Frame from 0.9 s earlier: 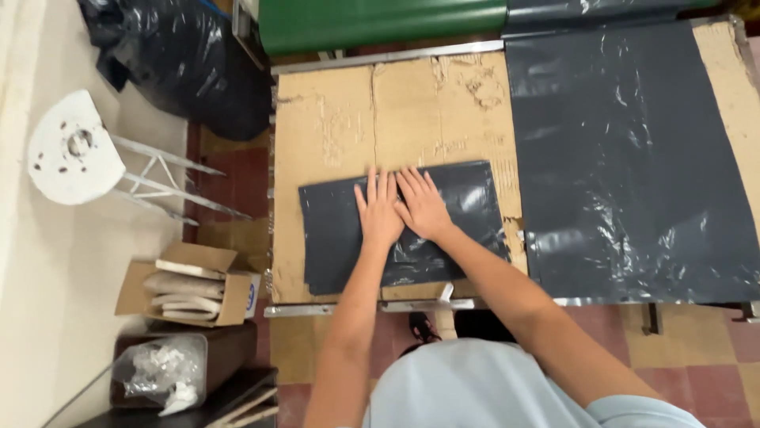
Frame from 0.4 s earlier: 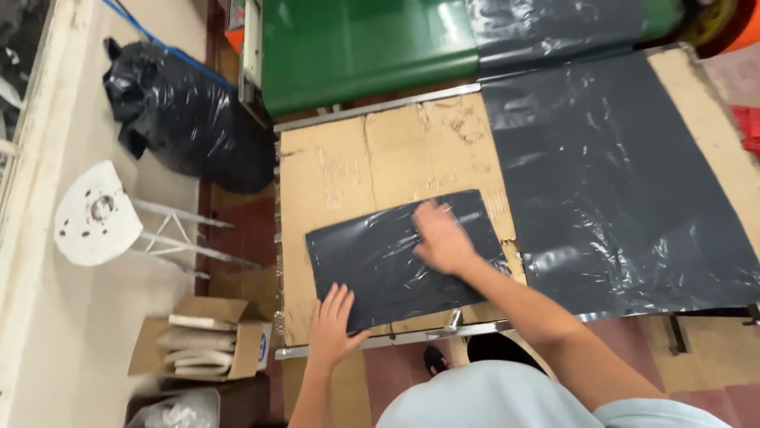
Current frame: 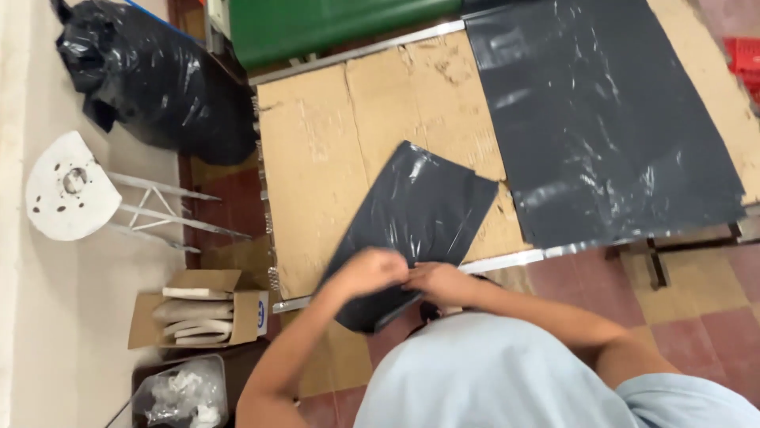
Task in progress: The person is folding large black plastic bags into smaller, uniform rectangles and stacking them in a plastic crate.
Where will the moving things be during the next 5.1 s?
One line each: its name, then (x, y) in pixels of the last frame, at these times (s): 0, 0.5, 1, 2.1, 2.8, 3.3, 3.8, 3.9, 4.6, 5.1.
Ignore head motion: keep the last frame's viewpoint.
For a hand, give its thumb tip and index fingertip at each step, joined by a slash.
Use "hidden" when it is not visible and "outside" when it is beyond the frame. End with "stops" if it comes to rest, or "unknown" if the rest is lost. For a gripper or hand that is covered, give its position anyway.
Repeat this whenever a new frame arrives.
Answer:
folded black plastic bag: (410, 226) (429, 208) (397, 224) stops
black plastic bag: (594, 125) (594, 125) (581, 124) (599, 101) (733, 224) (589, 128) (559, 132) (558, 131) (569, 160) (573, 161)
left hand: (409, 276)/(403, 277) (377, 212)/(371, 212) (488, 213)/(472, 209) (561, 247)/(555, 198) (661, 347)/(663, 317) (504, 41)/(476, 53) (473, 97)/(461, 104) (480, 94)/(464, 92) (451, 128)/(478, 133) (536, 218)/(521, 192)
right hand: (420, 293)/(407, 285) (475, 229)/(470, 231) (676, 166)/(714, 158) (727, 106)/(749, 80) outside (727, 28)/(737, 7) (604, 37)/outside (595, 45)/(595, 3) (672, 150)/(673, 145) (655, 190)/(642, 172)

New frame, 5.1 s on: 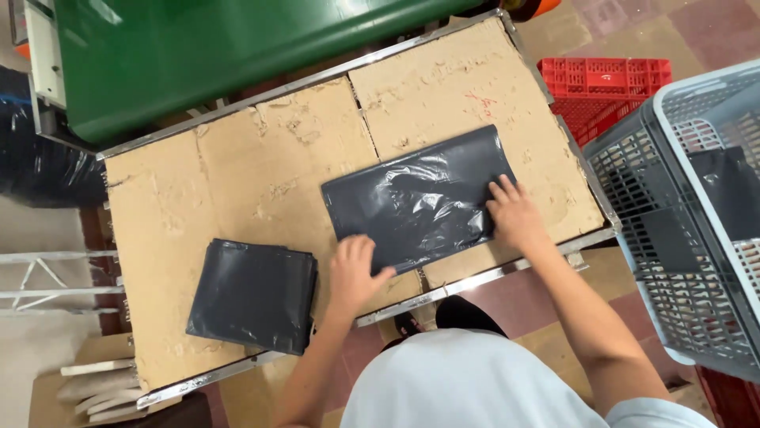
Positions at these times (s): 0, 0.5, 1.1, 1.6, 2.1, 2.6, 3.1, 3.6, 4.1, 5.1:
black plastic bag: (422, 202) (447, 205) (479, 195) (491, 195) (265, 274) (259, 283) (244, 283) (245, 281) (253, 280) (260, 292)
left hand: (387, 265)/(370, 241) (439, 254)/(435, 253) (431, 177)/(413, 183) (439, 200)/(439, 201) (202, 285)/(187, 273) (206, 275)/(185, 270) (234, 272)/(189, 263) (225, 270)/(180, 264) (227, 270)/(190, 262) (228, 260)/(210, 252)
right hand: (496, 223)/(485, 206) (438, 276)/(431, 266) (510, 222)/(492, 230) (490, 221)/(485, 214) (317, 268)/(319, 260) (307, 276)/(313, 255) (270, 348)/(247, 311) (275, 341)/(251, 307) (274, 342)/(252, 304) (270, 303)/(255, 275)

